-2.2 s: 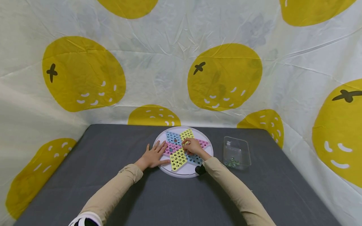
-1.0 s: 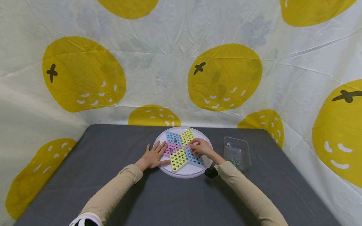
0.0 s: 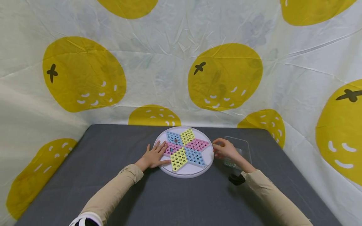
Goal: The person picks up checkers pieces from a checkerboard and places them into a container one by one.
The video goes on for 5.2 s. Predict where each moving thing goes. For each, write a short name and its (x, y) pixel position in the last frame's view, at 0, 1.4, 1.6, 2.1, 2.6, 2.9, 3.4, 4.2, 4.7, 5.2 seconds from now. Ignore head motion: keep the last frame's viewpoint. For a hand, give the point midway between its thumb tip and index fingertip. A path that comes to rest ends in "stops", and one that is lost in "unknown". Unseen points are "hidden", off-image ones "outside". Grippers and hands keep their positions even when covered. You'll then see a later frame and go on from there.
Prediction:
small glass marble: (213, 144) (235, 144) hidden hidden hidden hidden hidden hidden hidden hidden
right hand: (217, 146) (239, 146) (239, 146) (237, 145) (226, 144) (214, 145) (193, 144) (176, 150) stops

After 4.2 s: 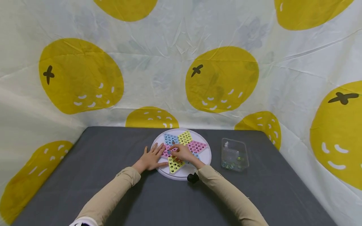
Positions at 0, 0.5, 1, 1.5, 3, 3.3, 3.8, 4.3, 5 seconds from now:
small glass marble: (169, 152) (168, 151) (168, 151) (168, 151) (176, 151) (182, 150) (191, 148) (203, 149) (218, 150)
right hand: (173, 152) (171, 152) (171, 153) (171, 153) (180, 152) (185, 151) (195, 151) (207, 151) (222, 152)

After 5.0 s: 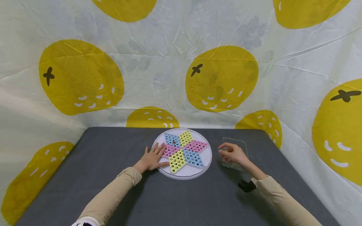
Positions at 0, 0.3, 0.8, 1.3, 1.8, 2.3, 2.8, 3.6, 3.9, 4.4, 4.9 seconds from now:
small glass marble: (218, 149) (224, 148) (234, 148) (236, 149) hidden hidden hidden hidden hidden hidden hidden
right hand: (223, 151) (229, 150) (239, 150) (241, 150) (241, 150) (236, 150) (228, 148) (208, 146) (202, 143) (193, 139) (183, 139)

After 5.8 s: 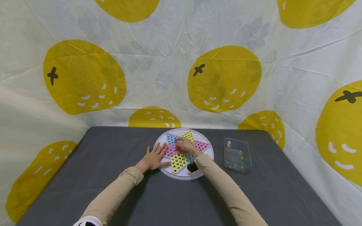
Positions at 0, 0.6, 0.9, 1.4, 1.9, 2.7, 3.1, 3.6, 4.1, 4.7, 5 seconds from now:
small glass marble: (176, 142) (176, 142) (176, 142) (177, 142) (181, 142) (194, 142) (202, 143) (213, 144) (228, 145) (236, 149) (237, 149)
right hand: (178, 143) (179, 145) (179, 144) (180, 144) (184, 143) (198, 144) (207, 145) (218, 146) (233, 147) (241, 150) (242, 150)

